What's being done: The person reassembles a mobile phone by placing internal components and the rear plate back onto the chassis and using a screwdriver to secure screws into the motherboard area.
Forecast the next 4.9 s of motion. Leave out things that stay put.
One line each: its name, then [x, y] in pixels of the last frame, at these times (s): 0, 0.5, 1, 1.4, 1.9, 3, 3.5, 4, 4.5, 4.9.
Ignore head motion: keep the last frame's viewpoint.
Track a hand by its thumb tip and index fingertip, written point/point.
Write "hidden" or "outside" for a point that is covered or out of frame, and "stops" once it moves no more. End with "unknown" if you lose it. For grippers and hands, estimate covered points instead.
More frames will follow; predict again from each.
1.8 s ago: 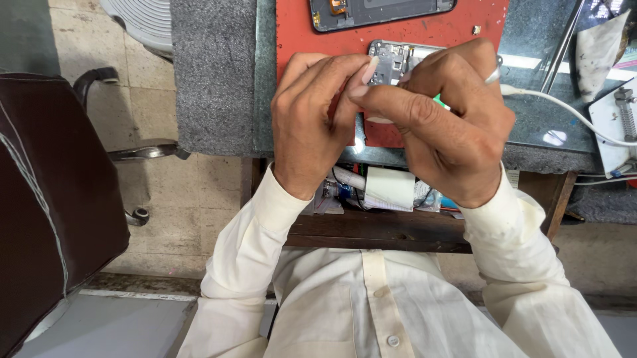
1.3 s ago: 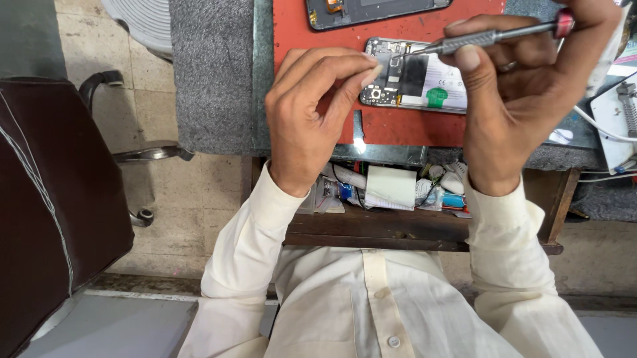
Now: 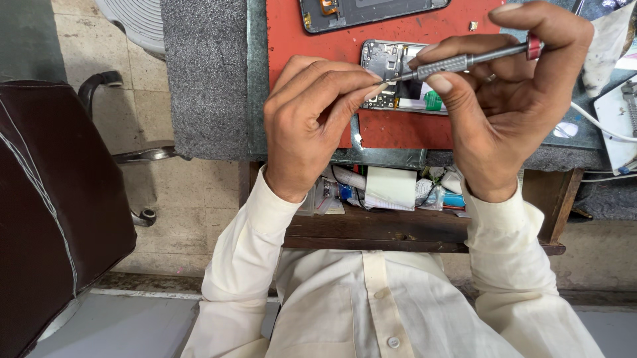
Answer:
silver precision screwdriver with red cap: [460, 63] [426, 63] [397, 68] [391, 65] [382, 70] hidden hidden hidden hidden outside
phone chassis with exposed battery: [426, 80] [422, 78] [415, 78] [407, 80] [400, 86] [400, 86] [402, 84] [412, 71] stops
left hand: [376, 89]/[374, 74] [338, 59]/[339, 29] [337, 59]/[342, 34] [333, 58]/[339, 32] [336, 62]/[339, 31] [341, 66]/[345, 36] [338, 71]/[344, 34] [337, 59]/[339, 26] [321, 54]/[309, 7] [307, 57]/[282, 7]
right hand: [442, 77]/[505, 36] [412, 70]/[444, 25] [393, 73]/[397, 38] [410, 70]/[382, 52] [388, 71]/[375, 58] [402, 66]/[371, 48] [376, 70]/[374, 36] outside outside [467, 31]/outside

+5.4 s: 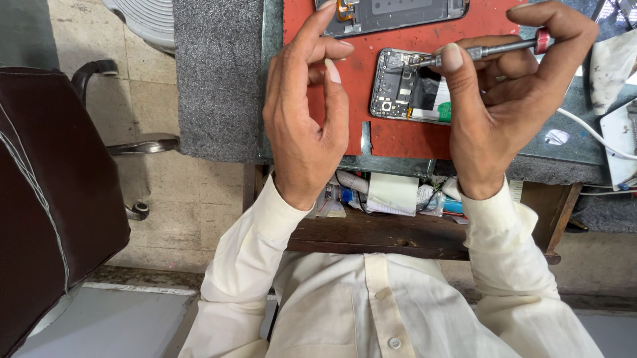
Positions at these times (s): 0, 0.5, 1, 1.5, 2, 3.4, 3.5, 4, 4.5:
silver precision screwdriver with red cap: [478, 53] [465, 51] [463, 51] [417, 45] [402, 55] [404, 55] [404, 54] [466, 49] [550, 54]
left hand: [330, 70]/[325, 23] [332, 70]/[332, 23] [332, 71]/[333, 25] [331, 72]/[337, 23] [332, 72]/[334, 21] [335, 74]/[341, 23] [336, 75]/[340, 21] [339, 74]/[343, 23] [408, 144]/[410, 59]
right hand: [452, 69]/[511, 36] [445, 64]/[501, 36] [446, 68]/[500, 39] [413, 54]/[436, 14] [420, 54]/[419, 28] [425, 44]/[410, 38] [424, 54]/[406, 32] [471, 72]/[497, 47] [525, 61]/[561, 35]

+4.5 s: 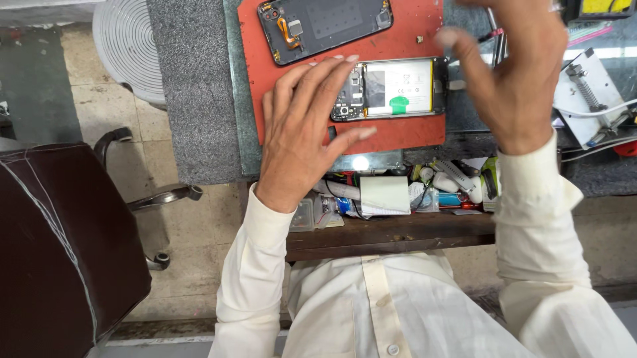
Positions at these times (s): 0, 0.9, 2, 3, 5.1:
phone chassis with exposed battery: [388, 88] [403, 42] [396, 68] stops
left hand: [370, 133]/[348, 61] [425, 91]/outside [428, 117]/[365, 8] [425, 120]/[365, 11] [424, 122]/[363, 12]
right hand: [446, 44]/[465, 18] [413, 72]/[421, 47] [431, 89]/[429, 84] [424, 91]/[425, 88] unknown

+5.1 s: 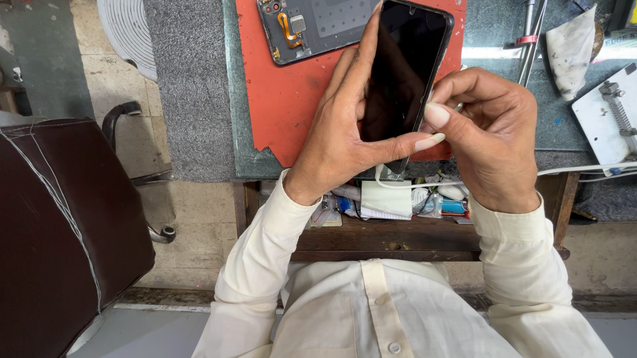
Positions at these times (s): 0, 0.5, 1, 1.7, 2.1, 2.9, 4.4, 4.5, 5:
phone chassis with exposed battery: [403, 84] [404, 83] [405, 82] [404, 82] [403, 82] [425, 85] [378, 102] stops
blue phone rear cover with orange flex cable: [324, 21] [324, 21] [324, 21] [324, 21] [324, 21] [324, 21] [355, 43] [362, 45] [394, 54]
left hand: [427, 145]/[369, 18] [429, 146]/[370, 18] [429, 145]/[370, 20] [428, 145]/[369, 20] [427, 145]/[368, 21] [376, 82]/[366, 25] [288, 46]/[275, 15] [293, 45]/[276, 24] [324, 73]/[298, 54]

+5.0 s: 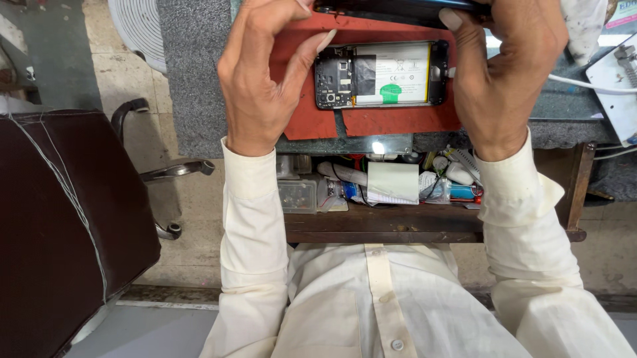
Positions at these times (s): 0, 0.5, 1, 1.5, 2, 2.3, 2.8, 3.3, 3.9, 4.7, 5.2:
blue phone rear cover with orange flex cable: [396, 10] [404, 24] [418, 38] [424, 54] [416, 39] [411, 30] [402, 14] [394, 9] [390, 1] outside outside
left hand: [326, 33]/[301, 7] [325, 34]/[313, 8] [323, 24]/[307, 15] [314, 22]/[288, 30] [322, 25]/[300, 30] [325, 24]/[302, 18] [331, 22]/[315, 4] [335, 29]/[318, 15] [336, 21]/[324, 17] [338, 33]/[329, 29] [337, 34]/[329, 30]
right hand: [459, 12]/outside [456, 20]/[451, 22] [461, 41]/[450, 41] [451, 53]/[442, 51] [460, 49]/[459, 57] [455, 37]/[464, 47] [444, 30]/[450, 15] [444, 22]/[448, 8] [447, 2]/outside [356, 49]/[358, 36] [363, 48]/[364, 38]

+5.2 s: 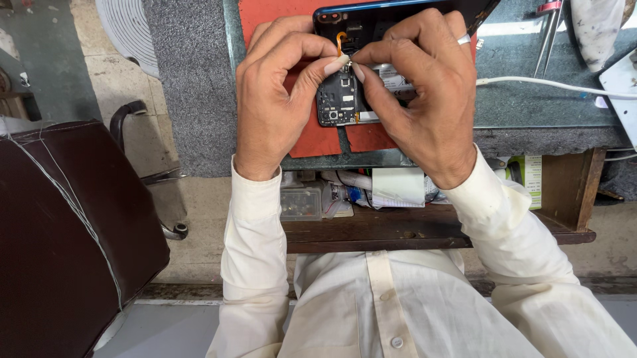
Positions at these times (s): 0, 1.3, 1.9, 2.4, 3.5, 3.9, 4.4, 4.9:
blue phone rear cover with orange flex cable: [400, 17] [390, 30] [407, 36] [414, 35] [410, 32] [403, 31] [401, 27] [403, 23]
left hand: [339, 58]/[330, 55] [330, 68]/[329, 61] [334, 74]/[330, 64] [335, 78]/[334, 72] [326, 79]/[328, 69] [330, 77]/[327, 65] [327, 78]/[316, 67] [330, 78]/[318, 69]
right hand: [365, 73]/[366, 65] [459, 44]/[456, 29] [378, 96]/[367, 74] [372, 102]/[353, 76] [367, 96]/[354, 74] [363, 96]/[348, 77] [372, 88]/[358, 69] [371, 96]/[354, 77]

